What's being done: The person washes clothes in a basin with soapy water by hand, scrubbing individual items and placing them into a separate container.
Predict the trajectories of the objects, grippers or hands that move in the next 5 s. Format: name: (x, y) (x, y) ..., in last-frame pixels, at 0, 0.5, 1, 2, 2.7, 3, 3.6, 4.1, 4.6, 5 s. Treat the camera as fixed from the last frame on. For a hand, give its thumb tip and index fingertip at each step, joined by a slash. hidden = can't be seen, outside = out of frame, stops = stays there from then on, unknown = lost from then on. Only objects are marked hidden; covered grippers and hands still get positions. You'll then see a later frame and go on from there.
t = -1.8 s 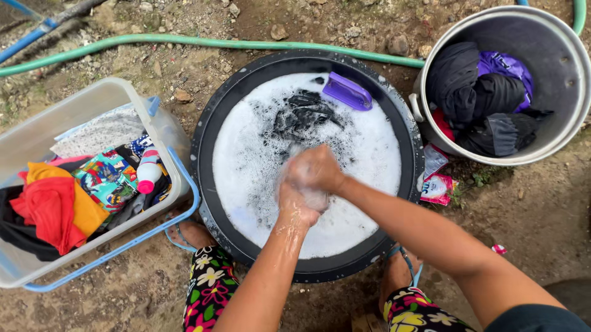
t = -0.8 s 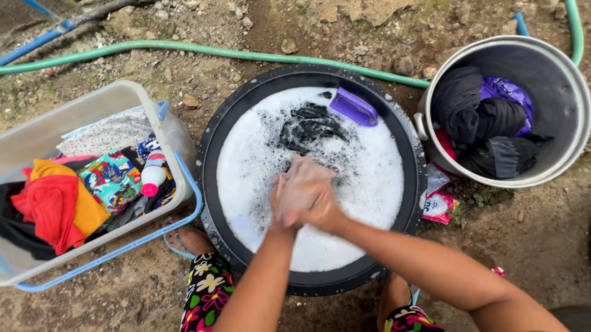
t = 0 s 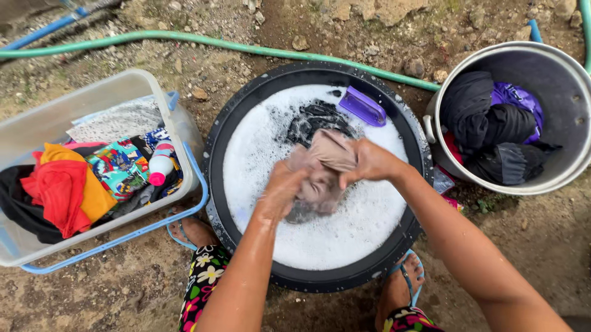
beige-pink garment: (321, 171) (314, 177) (322, 177) (324, 174) (308, 189) (294, 208) (314, 224) (323, 252) (332, 263) (327, 264)
left hand: (312, 167)/(316, 169) (294, 166)/(316, 162) (305, 153)/(327, 158) (297, 173)/(313, 170) (287, 164)/(288, 166) (288, 184)/(292, 180) (286, 169)/(287, 160) (304, 179)/(304, 158) (309, 213)/(303, 186) (298, 209)/(288, 180)
right hand: (338, 176)/(332, 158) (300, 208)/(294, 187) (326, 133)/(324, 136) (296, 211)/(297, 197) (331, 154)/(330, 153) (297, 201)/(305, 194) (337, 181)/(339, 186) (319, 200)/(322, 196) (322, 212)/(321, 210) (308, 201)/(310, 202)

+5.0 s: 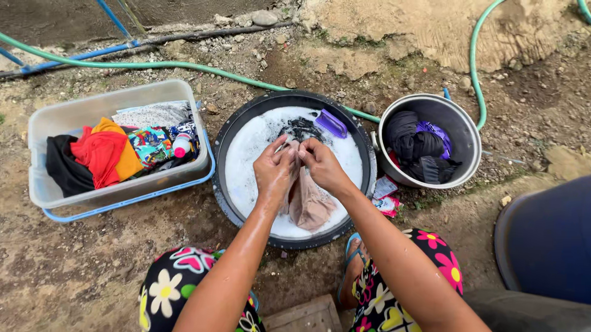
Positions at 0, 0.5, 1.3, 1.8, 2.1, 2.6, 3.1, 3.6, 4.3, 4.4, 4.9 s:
beige-pink garment: (307, 196) (306, 166) (314, 158) (306, 181) (327, 173) (304, 173) (319, 169) (330, 192) (301, 166) (307, 168) (306, 185)
left hand: (292, 151)/(286, 136) (282, 150)/(276, 131) (284, 131)/(289, 135) (235, 141)/(237, 139) (281, 166)/(273, 157) (246, 112)/(250, 114) (284, 159)/(277, 139) (318, 178)/(328, 179) (260, 106)/(280, 109) (255, 115)/(277, 116) (288, 155)/(301, 155)
right hand: (298, 150)/(299, 153) (327, 121)/(328, 124) (354, 136)/(344, 130) (392, 167)/(395, 169) (399, 151)/(387, 145) (380, 188)/(377, 179) (374, 162)/(383, 144) (342, 190)/(339, 181) (335, 185)/(330, 172) (349, 176)/(341, 162) (276, 176)/(280, 173)

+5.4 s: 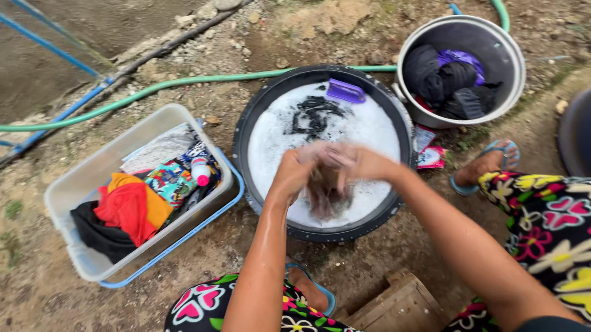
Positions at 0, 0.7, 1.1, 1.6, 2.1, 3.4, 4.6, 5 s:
beige-pink garment: (325, 180) (338, 175) (346, 165) (322, 180) (356, 180) (347, 186) (365, 176) (348, 196)
left hand: (321, 156)/(328, 155) (305, 151)/(320, 155) (342, 176)/(331, 174) (289, 162)/(303, 161) (307, 160)/(321, 160) (327, 169)/(340, 172) (330, 175)/(347, 174) (341, 168)/(364, 167)
right hand: (342, 171)/(328, 154) (305, 178)/(307, 175) (363, 113)/(362, 126) (325, 190)/(324, 177) (312, 165)/(319, 169) (319, 193)/(316, 178) (313, 217)/(318, 202) (302, 223)/(309, 213)

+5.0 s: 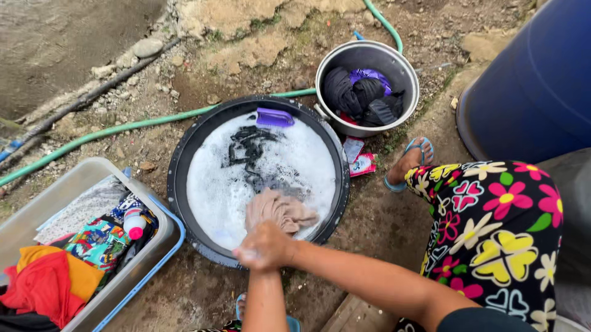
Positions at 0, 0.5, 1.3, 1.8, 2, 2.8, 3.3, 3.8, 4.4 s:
beige-pink garment: (279, 214) (272, 208) (285, 216) (275, 208) (281, 196) (276, 210) (283, 209) (267, 213) (279, 212)
left hand: (267, 189)/(287, 183) (249, 214)/(264, 205) (267, 201)/(281, 199) (283, 198)/(276, 198) (294, 219)/(284, 197) (259, 191)/(278, 188) (287, 197)/(287, 201) (227, 205)/(245, 200) (266, 204)/(275, 195)
right hand: (238, 252)/(245, 240) (262, 164)/(265, 166) (258, 224)/(266, 216) (285, 205)/(265, 183) (297, 185)/(298, 174) (260, 223)/(263, 205) (285, 169)/(296, 168) (298, 204)/(285, 191) (267, 224)/(266, 208)

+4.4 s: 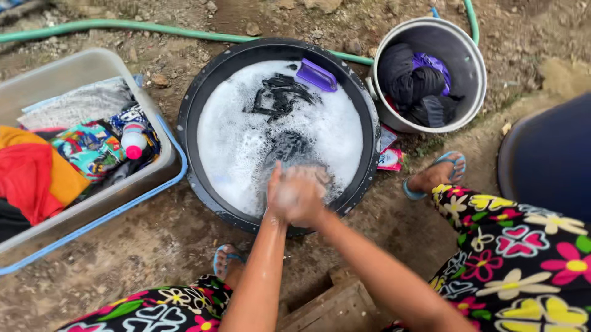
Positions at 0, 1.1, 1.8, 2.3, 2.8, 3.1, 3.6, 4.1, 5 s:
beige-pink garment: (303, 183) (296, 197) (300, 172) (302, 180) (309, 176) (297, 178) (299, 191) (301, 186) (305, 176)
left hand: (294, 171)/(305, 164) (281, 170)/(303, 169) (273, 157)/(281, 157) (280, 165)/(296, 162) (292, 170)/(307, 169) (285, 156)/(295, 155) (293, 174)/(305, 175) (290, 171)/(294, 180) (242, 147)/(255, 149)
right hand: (285, 191)/(289, 173) (269, 199)/(277, 176) (330, 168)/(327, 169) (298, 198)/(293, 174) (279, 203)/(282, 195) (309, 191)/(308, 158) (274, 200)/(281, 193) (303, 156)/(307, 157) (334, 196)/(338, 173)

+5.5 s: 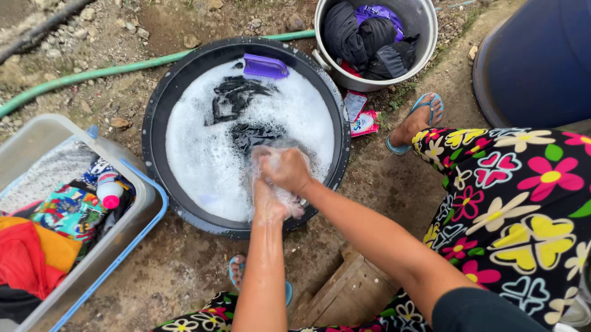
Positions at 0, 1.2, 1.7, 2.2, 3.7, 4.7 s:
beige-pink garment: (280, 180) (268, 178) (280, 176) (294, 155) (287, 177) (276, 178)
left hand: (264, 163)/(281, 159) (240, 171)/(257, 167) (265, 160)/(284, 158) (299, 176)/(286, 152) (266, 168)/(279, 160) (243, 166)/(271, 160)
right hand: (260, 174)/(257, 175) (287, 182)/(275, 161) (248, 195)/(255, 198) (323, 121)/(310, 122) (253, 194)/(257, 194) (261, 212)/(254, 192)

